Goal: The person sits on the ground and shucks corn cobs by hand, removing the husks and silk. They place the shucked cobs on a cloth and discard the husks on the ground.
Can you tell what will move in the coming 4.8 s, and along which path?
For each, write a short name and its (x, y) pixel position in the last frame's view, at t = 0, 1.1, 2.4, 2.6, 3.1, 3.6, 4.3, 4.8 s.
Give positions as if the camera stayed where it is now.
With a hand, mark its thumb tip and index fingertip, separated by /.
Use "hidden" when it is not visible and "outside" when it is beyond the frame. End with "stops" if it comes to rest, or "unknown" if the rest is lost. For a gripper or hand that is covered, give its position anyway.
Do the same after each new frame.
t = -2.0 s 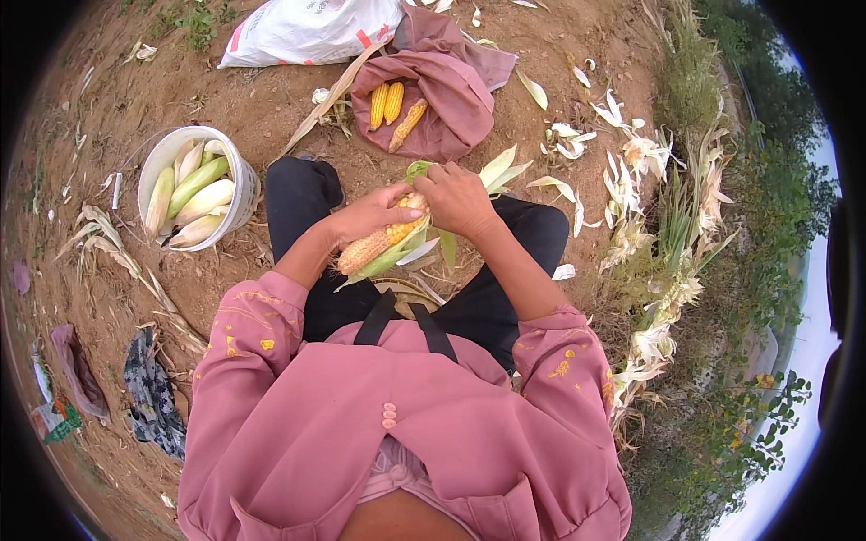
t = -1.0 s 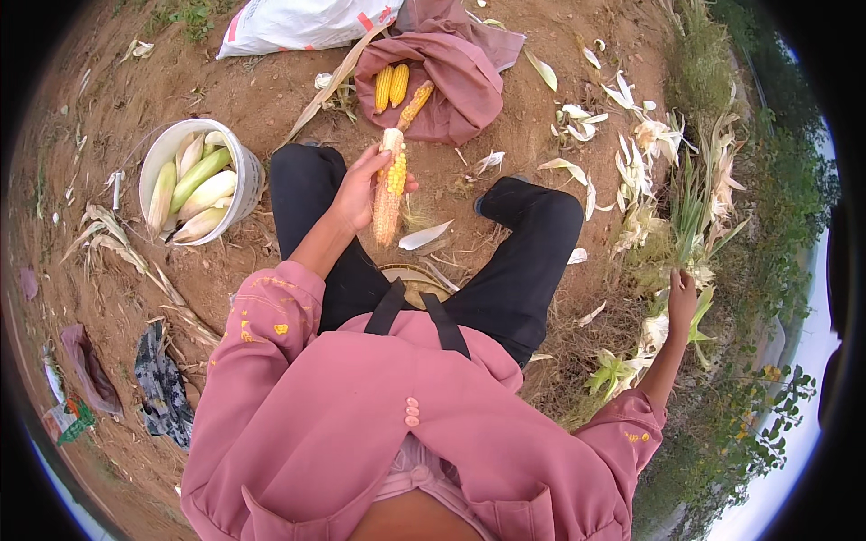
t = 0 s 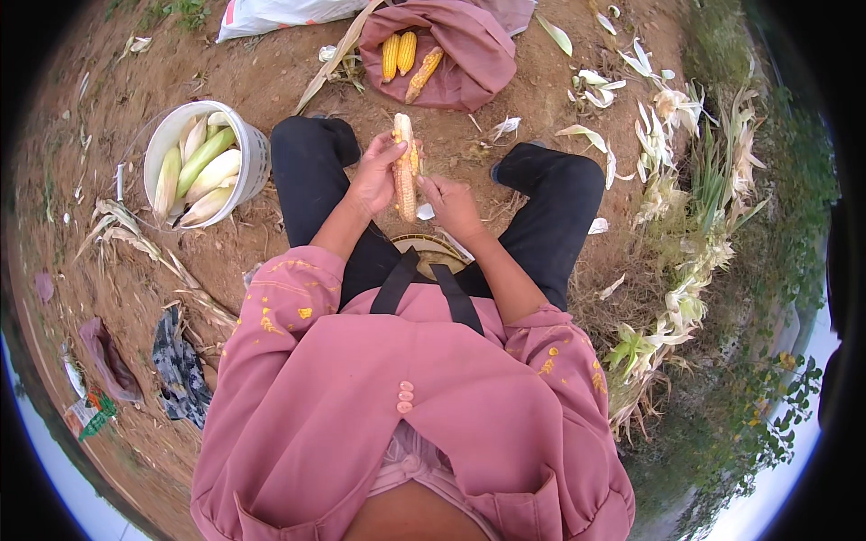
small corn cob with sparse kernels: (405, 168) (411, 169) (415, 185) (416, 185) (403, 169) (405, 168) (412, 176) (413, 182)
left hand: (403, 144)/(403, 131) (409, 149)/(414, 137) (417, 160)/(429, 160) (426, 168)/(434, 163) (407, 148)/(414, 144) (405, 147)/(407, 140) (416, 153)/(427, 155) (421, 159)/(428, 161)
right hand: (421, 182)/(427, 190) (441, 153)/(438, 156) (429, 157)/(437, 167) (437, 154)/(443, 167) (434, 170)/(437, 173) (431, 174)/(440, 175) (444, 154)/(447, 170) (456, 151)/(456, 160)

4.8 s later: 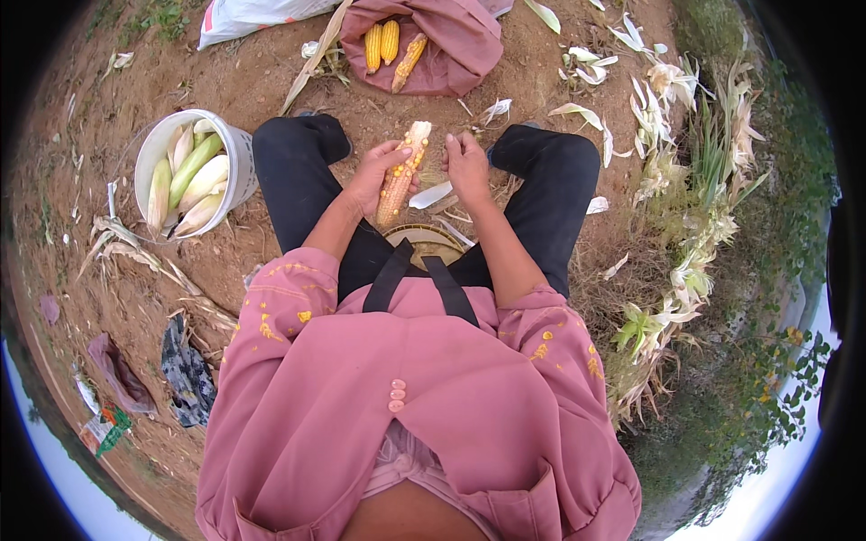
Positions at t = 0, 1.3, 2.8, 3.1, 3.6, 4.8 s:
small corn cob with sparse kernels: (402, 173) (401, 172) (400, 171) (403, 173) (390, 155) (388, 147)
left hand: (408, 149)/(416, 150) (411, 149)/(416, 149) (405, 142)/(412, 147) (406, 145)/(416, 152) (376, 131)/(399, 131) (364, 130)/(370, 134)
right hand: (446, 138)/(446, 147) (433, 141)/(430, 150) (441, 144)/(444, 155) (436, 143)/(434, 149) (404, 168)/(400, 190) (435, 154)/(430, 174)

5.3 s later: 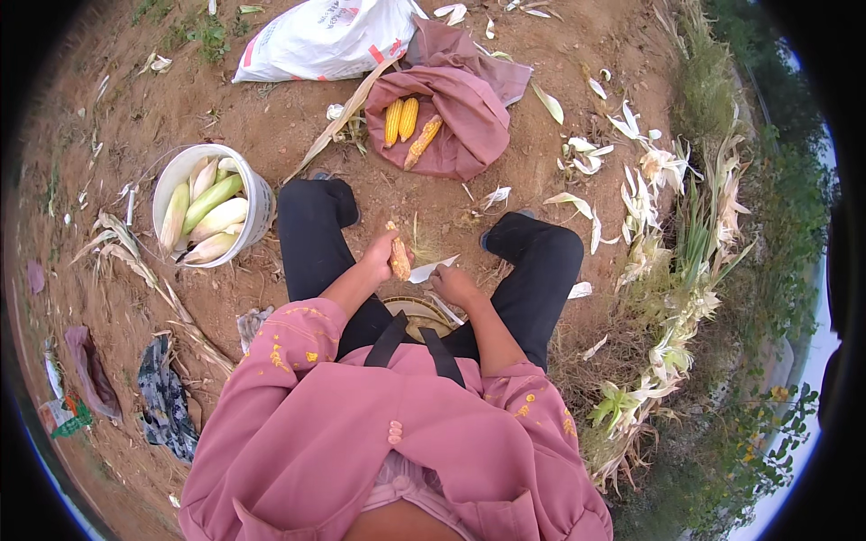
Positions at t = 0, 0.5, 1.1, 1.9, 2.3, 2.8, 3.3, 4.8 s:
small corn cob with sparse kernels: (398, 253) (419, 142) stops
large yellow ear of corn: (203, 177) (203, 177) (203, 177) (203, 177) (203, 177) (218, 154) (241, 123) (426, 220)
pale green unshucked corn ear: (173, 216) (173, 216) (173, 216) (190, 188) (195, 182) (201, 201) stops
left hand: (395, 222)/(402, 232) (361, 151)/(366, 144) (180, 241)/(170, 232) (212, 191)/(213, 176) (224, 189)/(223, 174) (220, 200)/(219, 188) (260, 148)/(240, 117) (427, 248)/(417, 212)
right hand: (431, 278)/(437, 277) (440, 279)/(445, 277) (447, 287)/(453, 285) (444, 289)/(451, 289) (447, 296)/(453, 295) (445, 292)/(451, 292) (433, 251)/(434, 247) (451, 213)/(446, 221)

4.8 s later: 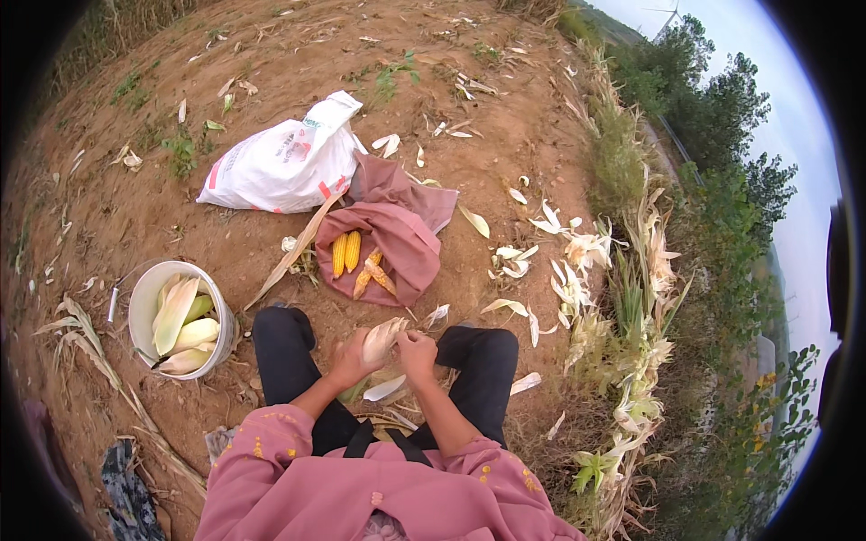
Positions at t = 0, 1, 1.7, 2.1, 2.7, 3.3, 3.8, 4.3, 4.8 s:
large yellow ear of corn: (382, 341) (362, 352) (343, 329) (355, 342) (358, 329) (343, 324) (357, 337) (359, 343) (368, 338)
pale white corn husk: hidden hidden (381, 404) (377, 414) (372, 380) (389, 394) (380, 402) (374, 405) (383, 395)
left hand: (385, 365)/(373, 335) (363, 323)/(364, 324) (343, 302)/(345, 300) (366, 324)/(368, 313) (354, 309)/(361, 305) (341, 298)/(341, 297) (373, 327)/(371, 315) (378, 336)/(377, 321) (368, 322)/(373, 313)
right hand: (402, 333)/(398, 340) (381, 332)/(375, 349) (393, 400)/(400, 397) (370, 304)/(370, 302) (389, 307)/(381, 306) (394, 388)/(403, 392) (374, 299)/(373, 294) (377, 309)/(379, 308) (395, 306)/(385, 306)

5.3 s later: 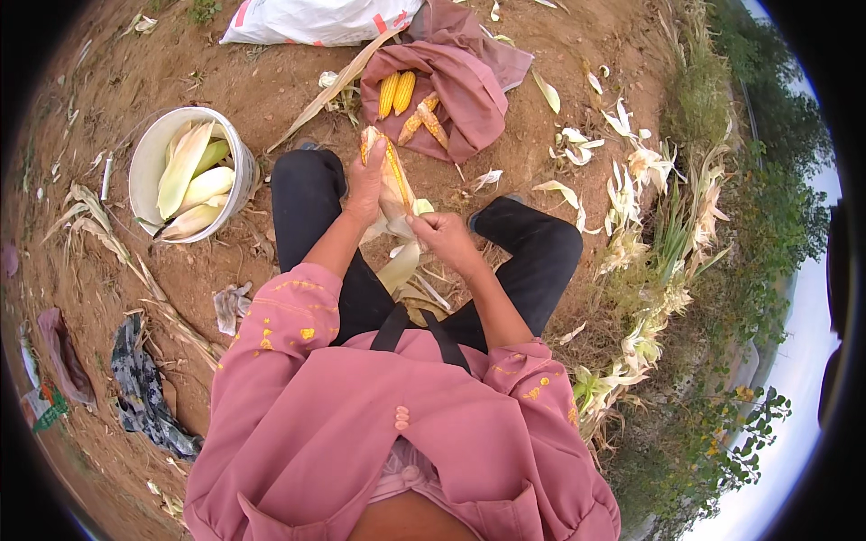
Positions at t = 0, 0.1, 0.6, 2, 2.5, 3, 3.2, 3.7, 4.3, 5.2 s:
large yellow ear of corn: (387, 176) (384, 181) (401, 188) (482, 190) (402, 232) (404, 229) (404, 226) (403, 260) (412, 241) (438, 244)
pale white corn husk: (403, 250) (418, 252) (424, 272) (419, 220) (401, 151) (412, 144) (412, 147) (469, 163) (449, 135) (510, 116)
left hand: (380, 142)/(388, 150) (360, 135)/(372, 143) (390, 146)/(408, 158) (409, 206)/(418, 219) (397, 193)/(416, 198) (402, 194)/(421, 200) (402, 193)/(420, 199) (427, 210)/(443, 215) (434, 231)/(426, 202) (454, 255)/(453, 215)
right hand: (414, 226)/(418, 238) (425, 284)/(439, 285) (402, 239)/(423, 200) (460, 202)/(489, 190) (418, 246)/(416, 210) (414, 279)/(407, 264) (413, 267)/(412, 255) (502, 186)/(492, 183) (506, 186)/(503, 184) (495, 145)/(476, 152)

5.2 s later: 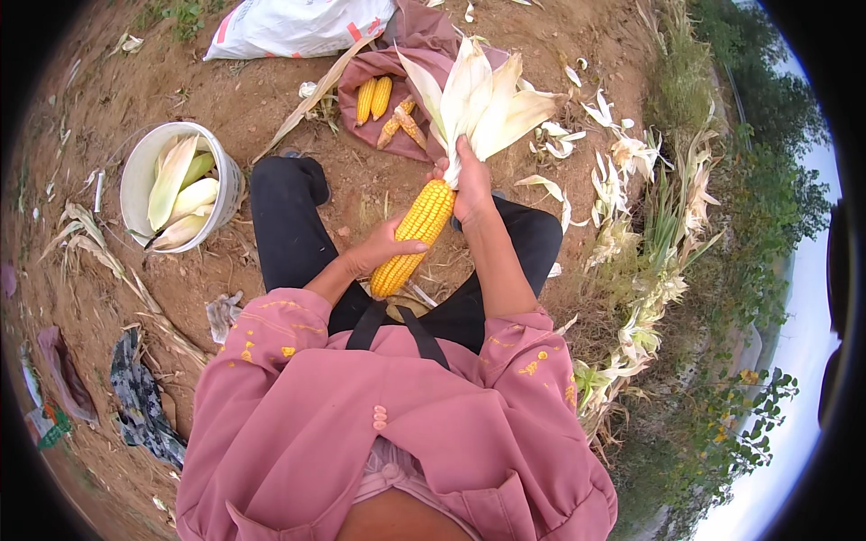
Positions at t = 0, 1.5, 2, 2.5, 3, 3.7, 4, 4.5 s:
large yellow ear of corn: (413, 238) (356, 192) (357, 195) (367, 207) (355, 192) (355, 199) (379, 206) (397, 192)
left hand: (428, 247)/(427, 209) (353, 165)/(369, 172) (347, 166)/(366, 167) (366, 175)/(380, 180) (335, 162)/(362, 159) (338, 163)/(370, 164) (361, 175)/(379, 179) (365, 183)/(373, 184)
right hand: (463, 137)/(446, 146) (384, 222)/(383, 245) (426, 277)/(432, 272) (386, 183)/(385, 186) (388, 227)/(376, 242) (424, 256)/(439, 255) (375, 208)/(382, 200) (395, 192)/(398, 185)

